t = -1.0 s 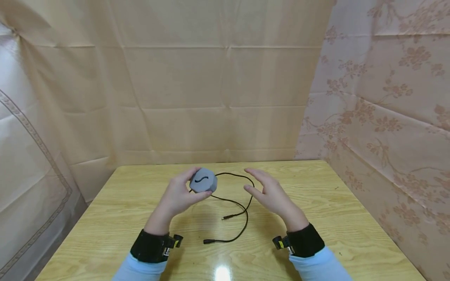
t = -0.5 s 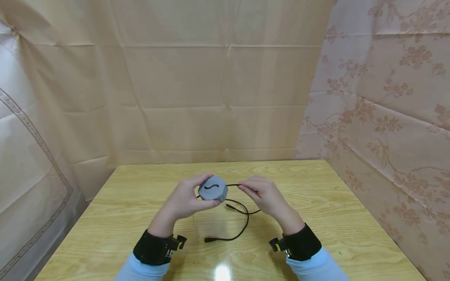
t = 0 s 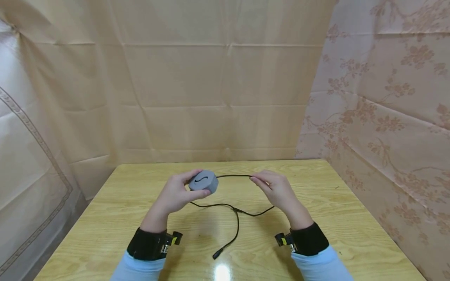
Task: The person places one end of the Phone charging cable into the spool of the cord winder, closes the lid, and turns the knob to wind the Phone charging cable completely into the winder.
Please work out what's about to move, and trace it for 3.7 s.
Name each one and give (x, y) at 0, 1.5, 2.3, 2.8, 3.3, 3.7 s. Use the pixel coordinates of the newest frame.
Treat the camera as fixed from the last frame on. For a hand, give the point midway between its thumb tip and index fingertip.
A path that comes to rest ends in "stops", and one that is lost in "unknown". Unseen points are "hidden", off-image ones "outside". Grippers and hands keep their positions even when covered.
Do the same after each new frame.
gray hexagonal cord winder: (204, 182) (181, 170) (182, 171) (172, 169) (160, 168) (153, 167)
black phone charging cable: (232, 206) (225, 162) (216, 202) (215, 195) stops
left hand: (208, 181) (183, 167) (184, 168) (173, 166) (160, 164) (152, 164)
right hand: (251, 179) (251, 186) (225, 210) (244, 192) (259, 193) (267, 194)

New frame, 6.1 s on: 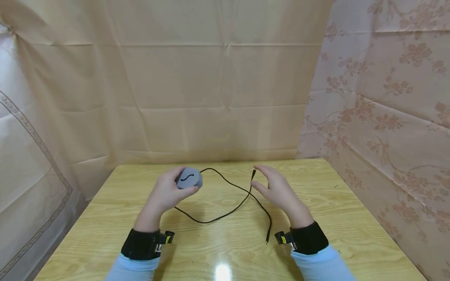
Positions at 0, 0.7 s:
gray hexagonal cord winder: (190, 179) (208, 189)
black phone charging cable: (232, 211) (225, 228)
left hand: (196, 178) (215, 190)
right hand: (253, 174) (223, 184)

